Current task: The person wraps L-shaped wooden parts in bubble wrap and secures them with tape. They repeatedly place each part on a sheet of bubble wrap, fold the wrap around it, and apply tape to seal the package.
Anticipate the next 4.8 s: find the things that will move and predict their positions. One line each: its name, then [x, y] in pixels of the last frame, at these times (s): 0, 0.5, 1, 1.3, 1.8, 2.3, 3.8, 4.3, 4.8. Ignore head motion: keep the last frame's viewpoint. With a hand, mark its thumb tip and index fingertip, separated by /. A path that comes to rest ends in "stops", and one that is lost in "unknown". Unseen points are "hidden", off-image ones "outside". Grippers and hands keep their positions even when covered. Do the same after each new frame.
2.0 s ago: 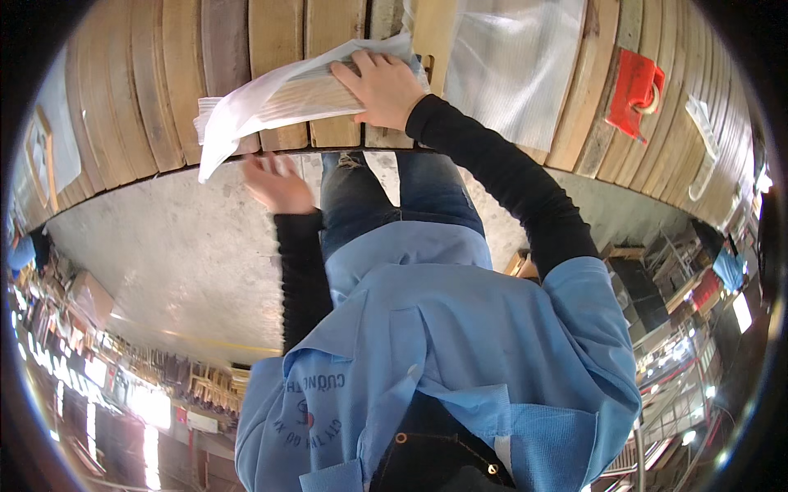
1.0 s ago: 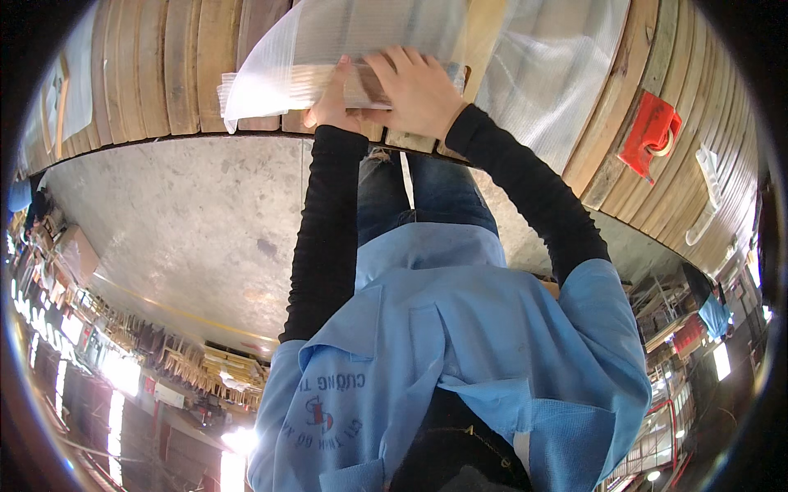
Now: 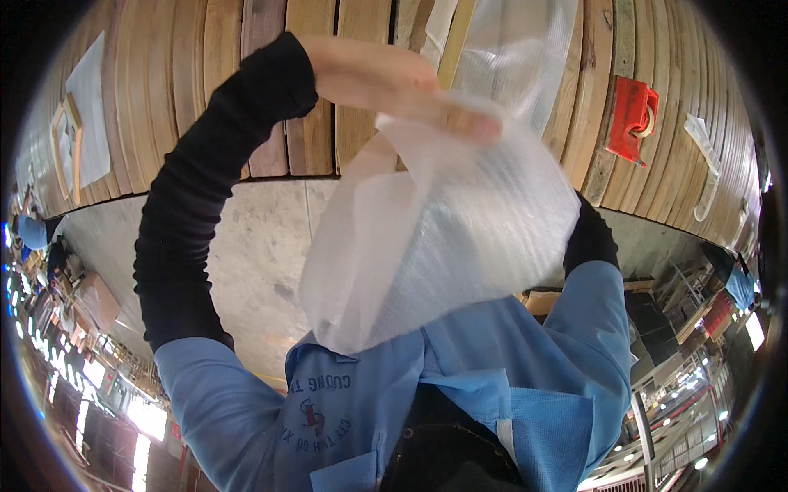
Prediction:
L-shaped wooden part bundle: [433, 123] [429, 110] [426, 126] [433, 126] [446, 136] [468, 103] [527, 100] [508, 86] [421, 87]
white bubble wrap sheet: [431, 221] [320, 218] [329, 257] [435, 279] [479, 182] [340, 175] [347, 67] [272, 10] [229, 116]
white bubble wrap sheet: [520, 55] [520, 55] [520, 55] [520, 55] [520, 55] [520, 55] [520, 55] [520, 55] [503, 74]
left hand: [452, 157]/[439, 119] [296, 63]/[311, 46] [375, 148]/[380, 121] [428, 179]/[426, 152] [452, 205]/[449, 174] [473, 112]/[479, 70] [499, 124]/[493, 84] [486, 112]/[481, 57] [326, 111]/[298, 77]
right hand: [434, 156]/[426, 113] [414, 157]/[406, 109] [421, 164]/[408, 113] [422, 141]/[434, 106] [433, 164]/[455, 136] [458, 144]/[469, 101] [513, 145]/[519, 142] [524, 147]/[574, 91] [531, 114]/[552, 127]

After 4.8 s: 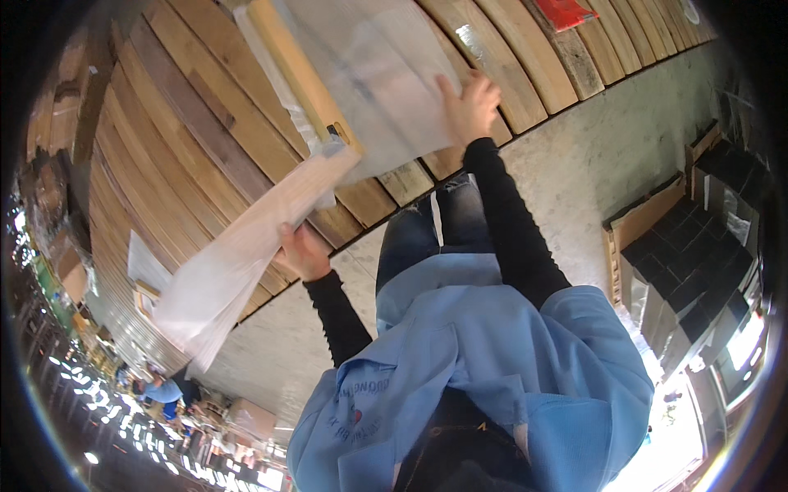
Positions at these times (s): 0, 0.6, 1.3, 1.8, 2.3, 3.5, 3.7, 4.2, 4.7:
L-shaped wooden part bundle: [330, 150] [334, 155] [303, 170] [296, 132] [284, 126] [301, 136] [283, 134] [214, 184] [177, 188]
white bubble wrap sheet: [240, 258] [281, 211] [258, 243] [258, 243] [258, 243] [252, 241] [240, 238] [229, 247] [267, 236]
white bubble wrap sheet: [376, 80] [392, 89] [290, 111] [282, 91] [280, 103] [290, 120] [291, 117] [204, 155] [166, 183]
left hand: [276, 225]/[255, 212] [290, 226]/[301, 228] [301, 110]/[285, 112] [265, 99]/[292, 109] [259, 129]/[242, 137] [261, 94]/[282, 93] [257, 101]/[278, 99] [180, 220]/[196, 167] [195, 208]/[185, 165]
right hand: [427, 84]/[463, 72] [454, 98]/[465, 100] [303, 248]/[297, 239] [272, 101]/[305, 79] [273, 121]/[288, 71] [281, 89]/[299, 88] [269, 99]/[286, 89] [237, 130]/[225, 120] [230, 170]/[222, 159]

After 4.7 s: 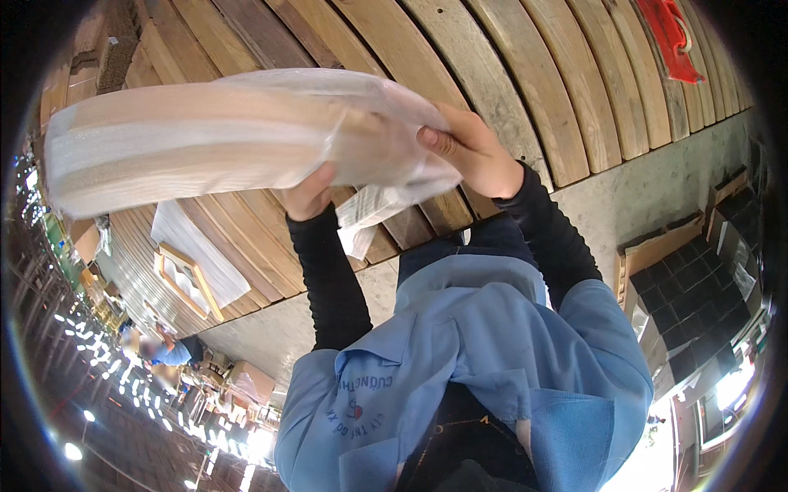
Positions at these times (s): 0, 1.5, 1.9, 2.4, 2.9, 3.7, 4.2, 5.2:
L-shaped wooden part bundle: [295, 145] [526, 207] [445, 93] [492, 95] [437, 83] [378, 138] [347, 196] [341, 134]
white bubble wrap sheet: [366, 215] [362, 220] [349, 226] [363, 260] [352, 237] [348, 247] [342, 266] [385, 204]
white bubble wrap sheet: [252, 135] [563, 245] [489, 51] [542, 83] [456, 60] [399, 125] [329, 201] [262, 124]
left hand: [318, 177]/[298, 114] [488, 194]/[462, 160] [473, 173]/[428, 126] [490, 180]/[467, 135] [474, 169]/[440, 129] [460, 174]/[420, 140] [444, 183]/[410, 160] [416, 160]/[374, 128]
right hand: [414, 140]/[385, 120] [455, 218]/[417, 217] [704, 221]/[719, 145] [651, 361]/[567, 265] [557, 409]/[531, 349] [597, 433]/[496, 412] unknown

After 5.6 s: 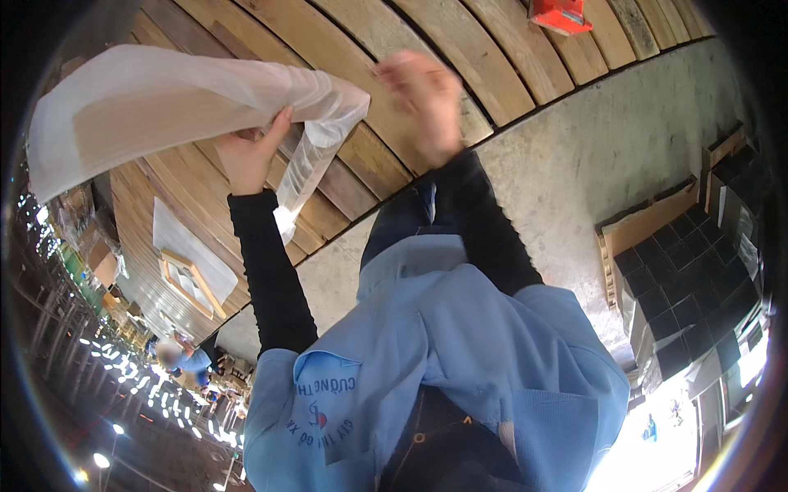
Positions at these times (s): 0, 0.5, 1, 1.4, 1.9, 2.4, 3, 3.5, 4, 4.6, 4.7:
L-shaped wooden part bundle: [252, 105] [253, 91] [223, 188] [195, 252] [258, 189] [242, 181] [283, 58] [262, 71] stops
white bubble wrap sheet: [305, 172] [300, 173] [303, 145] [307, 114] [372, 114] [366, 128] [367, 102] [368, 95] stops
white bubble wrap sheet: [185, 105] [186, 79] [189, 213] [212, 254] [255, 194] [232, 185] [243, 93] [226, 92] stops
red tape dispenser: [559, 14] [559, 14] [559, 14] [559, 14] [559, 14] [559, 14] [559, 14] [560, 0] [332, 119] [212, 231] [210, 245]
left hand: [291, 108]/[249, 84] [283, 95]/[255, 74] [248, 167]/[253, 149] [136, 253]/[128, 240] [221, 204]/[225, 167] [212, 184]/[229, 157] [215, 136]/[225, 132] [387, 286]/[389, 287] [350, 272]/[353, 266] [300, 316]/[303, 312] [288, 319]/[288, 318]
right hand: [412, 56]/[398, 61] [313, 131]/[340, 141] [357, 48]/[313, 59] [300, 184]/[291, 185] [268, 160]/[265, 157] [273, 212]/[261, 159] outside [556, 17]/[616, 42] [391, 95]/[431, 83] [235, 219]/[237, 214] [227, 231]/[227, 230]

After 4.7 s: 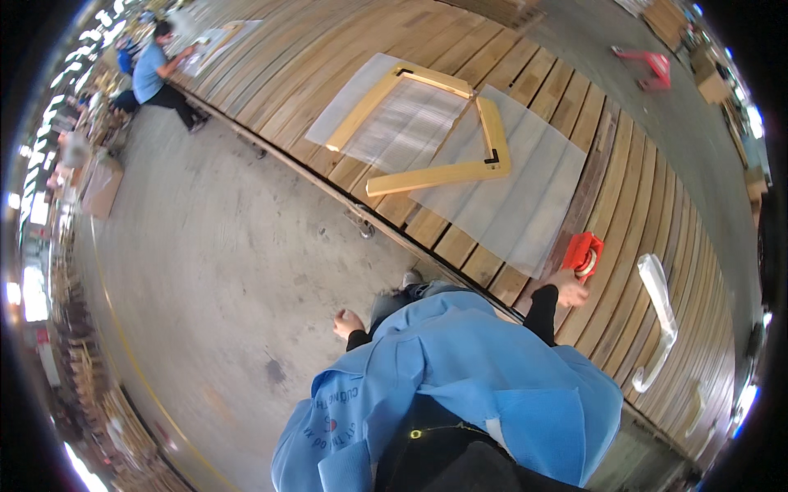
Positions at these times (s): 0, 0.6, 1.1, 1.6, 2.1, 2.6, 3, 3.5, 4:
L-shaped wooden part: [394, 74] [415, 59] [426, 26] [478, 35] [470, 56] [478, 51] stops
L-shaped wooden part: [490, 167] [502, 161] [519, 166] [552, 154] [552, 128] [441, 55] [448, 121] [498, 222] [518, 216]
white bubble wrap sheet: [388, 119] [388, 119] [388, 119] [388, 119] [388, 119] [388, 119] [388, 119] [405, 110] [427, 152]
left hand: [353, 309]/[348, 306] [383, 117]/[370, 105] [386, 76]/[375, 65] [433, 28]/[443, 21] [424, 43]/[438, 31] [460, 51]/[463, 55] [434, 115]/[438, 104] [433, 124]/[435, 127] [460, 191]/[466, 181]
right hand: [573, 269]/[586, 279] [453, 171]/[481, 188] [470, 185]/[495, 199] [505, 173]/[525, 187] [513, 156]/[542, 165] [483, 69]/[477, 80] [523, 123]/[524, 140] [576, 232]/[561, 240] [588, 225]/[571, 234]

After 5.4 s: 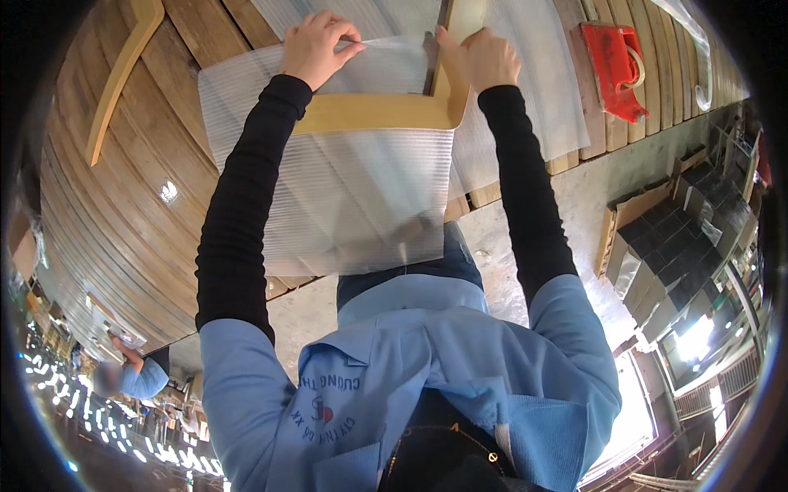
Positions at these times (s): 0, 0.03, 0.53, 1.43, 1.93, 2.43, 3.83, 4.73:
L-shaped wooden part: [443, 108] [443, 108] [443, 108] [407, 127] [369, 118] [357, 120] [352, 108] [352, 108]
white bubble wrap sheet: [345, 166] [344, 168] [349, 170] [328, 193] [322, 195] [316, 195] [283, 207] [280, 209]
white bubble wrap sheet: [523, 86] [523, 86] [523, 86] [452, 89] [415, 56] [387, 73] outside [365, 7]
left hand: [360, 48]/[354, 37] [361, 49]/[353, 40] [369, 139]/[371, 129] [349, 170]/[359, 127] [326, 158]/[331, 118] [324, 154]/[325, 115] [386, 155]/[358, 126] [395, 151]/[372, 118]
right hand: [441, 41]/[479, 47] [443, 37]/[481, 42] [447, 139]/[437, 127] [435, 86]/[431, 54] [407, 83]/[422, 50] [288, 88]/[265, 79] outside [413, 96]/[382, 92]

